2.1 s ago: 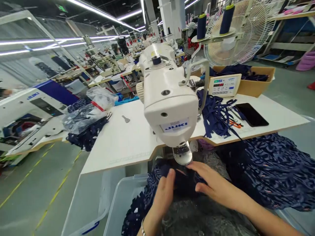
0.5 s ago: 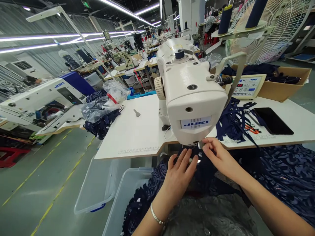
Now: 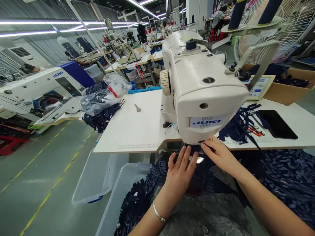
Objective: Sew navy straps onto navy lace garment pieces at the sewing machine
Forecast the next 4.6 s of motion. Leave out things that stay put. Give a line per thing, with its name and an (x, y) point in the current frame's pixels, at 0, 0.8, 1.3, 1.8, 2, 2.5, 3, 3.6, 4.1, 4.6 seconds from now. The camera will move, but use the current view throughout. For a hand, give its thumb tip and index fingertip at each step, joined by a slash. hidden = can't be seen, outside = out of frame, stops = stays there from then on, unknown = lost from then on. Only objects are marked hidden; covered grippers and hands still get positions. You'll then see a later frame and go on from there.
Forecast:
navy lace garment piece: (203, 176) (203, 175) (203, 174) (204, 175) (203, 174) (203, 172) (187, 172) (204, 173) (206, 174) (210, 171)
left hand: (194, 164)/(197, 154) (192, 163)/(196, 152) (193, 163)/(196, 152) (194, 163)/(193, 152) (193, 162)/(192, 152) (194, 162)/(195, 152) (164, 156)/(167, 149) (188, 164)/(195, 152) (186, 164)/(195, 152) (183, 163)/(195, 149)
right hand: (202, 144)/(199, 149) (201, 143)/(201, 150) (201, 143)/(201, 150) (200, 143)/(202, 149) (202, 142)/(201, 141) (211, 157)/(210, 158) (199, 150)/(199, 153) (201, 141)/(202, 142) (201, 142)/(201, 142) (231, 138)/(229, 142)

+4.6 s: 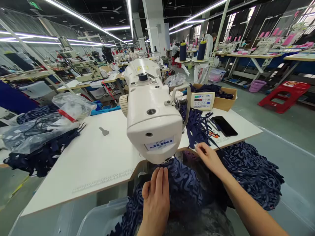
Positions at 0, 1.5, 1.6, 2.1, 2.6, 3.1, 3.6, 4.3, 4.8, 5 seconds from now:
navy lace garment piece: (183, 187) (182, 188) (181, 191) (176, 193) (178, 190) (178, 188) (179, 188) (179, 180) stops
navy strap with metal slider: hidden (181, 152) (180, 151) (181, 154) (180, 153) (177, 157) (176, 159) hidden hidden hidden
left hand: (159, 187)/(167, 168) (171, 185)/(175, 177) (168, 185)/(172, 178) (163, 184)/(168, 177) (170, 190)/(175, 178) (171, 190)/(176, 177) (169, 190)/(175, 176) (178, 186)/(174, 171) (177, 180)/(174, 167) (178, 178)/(174, 166)
right hand: (197, 147)/(197, 150) (177, 153)/(179, 156) (175, 154)/(177, 157) (174, 162)/(175, 161) (173, 159)/(176, 162) (172, 159)/(176, 162) (172, 160)/(175, 162) (170, 156)/(169, 156) (169, 154)/(162, 151) (168, 152)/(161, 148)

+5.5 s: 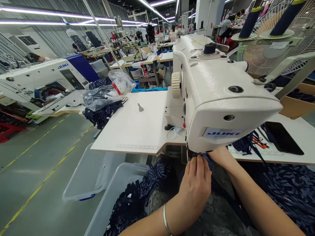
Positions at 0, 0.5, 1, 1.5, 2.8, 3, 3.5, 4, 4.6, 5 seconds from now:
navy lace garment piece: (212, 173) (210, 172) (209, 172) (212, 174) (201, 175) (195, 177) (174, 176) (178, 188) (207, 195) (207, 195)
navy strap with metal slider: hidden hidden hidden hidden hidden hidden (216, 149) (274, 185) (217, 182) (212, 177)
left hand: (208, 170)/(205, 157) (209, 171)/(204, 158) (208, 172)/(201, 158) (208, 171)/(204, 159) (191, 170)/(186, 157) (178, 172)/(173, 183) (148, 163)/(146, 164) (148, 165)/(147, 164) (203, 179)/(206, 180) (203, 181)/(208, 184)
right hand: (201, 141)/(193, 137) (200, 141)/(194, 138) (201, 143)/(194, 142) (201, 143)/(193, 138) (200, 143)/(191, 138) (199, 142)/(192, 138) (226, 143)/(222, 144) outside (211, 181)/(205, 178) (212, 178)/(205, 178)

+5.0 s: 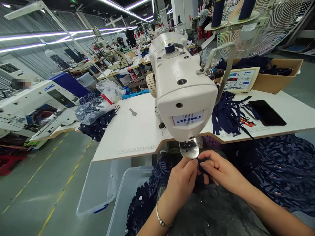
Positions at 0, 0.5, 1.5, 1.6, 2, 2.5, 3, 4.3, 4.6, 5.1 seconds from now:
navy lace garment piece: (199, 178) (198, 176) (198, 176) (198, 176) (197, 175) (196, 172) (195, 173) (199, 168) (201, 166) (201, 165)
navy strap with metal slider: (202, 162) (203, 167) (201, 159) (200, 157) (215, 161) (218, 164) (215, 160) (198, 145) (197, 143) (196, 145)
left hand: (194, 167)/(200, 168) (198, 173)/(203, 174) (196, 167)/(194, 165) (196, 166)/(194, 164) (199, 167)/(197, 167) (198, 169)/(195, 172) (198, 171)/(195, 169) (191, 168)/(197, 158) (190, 165)/(198, 158) (191, 163)/(196, 154)
right hand: (201, 163)/(197, 164) (204, 163)/(203, 165) (212, 160)/(205, 162) (206, 169)/(197, 166) (203, 165)/(203, 167) (205, 167)/(206, 171) (203, 165)/(204, 166) (192, 148)/(194, 143) (193, 143)/(194, 143) (193, 138)/(195, 141)

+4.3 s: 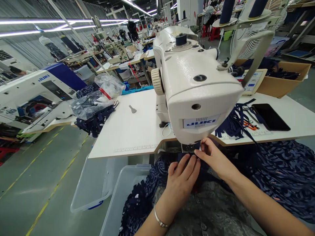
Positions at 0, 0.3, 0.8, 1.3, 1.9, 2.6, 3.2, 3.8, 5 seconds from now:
navy lace garment piece: (202, 172) (204, 169) (204, 169) (201, 175) (202, 181) (201, 183) (202, 182) (198, 171) (206, 167)
navy strap with metal slider: (201, 147) (201, 145) (199, 147) (207, 155) (221, 167) (222, 174) (216, 166) (205, 149) (200, 146)
left hand: (193, 171)/(200, 161) (193, 168)/(201, 160) (193, 166)/(199, 157) (203, 169)/(196, 155) (200, 172)/(200, 177) (197, 173)/(197, 180) (199, 173)/(196, 177) (189, 164)/(189, 155) (200, 166)/(202, 158)
right hand: (195, 150)/(197, 144) (196, 145)/(197, 145) (196, 139)/(198, 142) (204, 162)/(203, 166) (206, 170)/(205, 176) (209, 175)/(205, 179) (206, 170)/(204, 177) (196, 150)/(197, 146) (199, 150)/(206, 155)

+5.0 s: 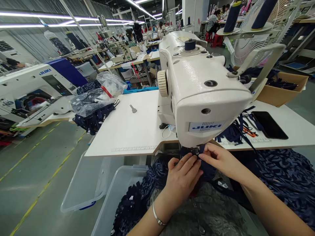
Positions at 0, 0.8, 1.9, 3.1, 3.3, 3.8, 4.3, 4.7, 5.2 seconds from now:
navy lace garment piece: (206, 172) (203, 182) (207, 186) (209, 188) (209, 189) (208, 186) (207, 182) (203, 174) (204, 170)
navy strap with metal slider: (201, 150) (219, 169) (206, 164) (203, 165) (201, 165) (207, 167) (208, 161) (205, 155) (199, 151)
left hand: (200, 170)/(203, 163) (196, 168)/(201, 167) (205, 179)/(208, 182) (209, 182)/(202, 188) (212, 184)/(201, 190) (208, 180)/(204, 187) (201, 174)/(201, 177) (196, 176)/(202, 168) (192, 171)/(201, 163)
right hand: (199, 154)/(206, 159) (208, 171)/(206, 175) (205, 174)/(208, 176) (205, 167)/(206, 174) (203, 164)/(204, 172) (206, 179)/(206, 178) (202, 166)/(202, 168) (198, 157)/(197, 158) (199, 143)/(201, 147)

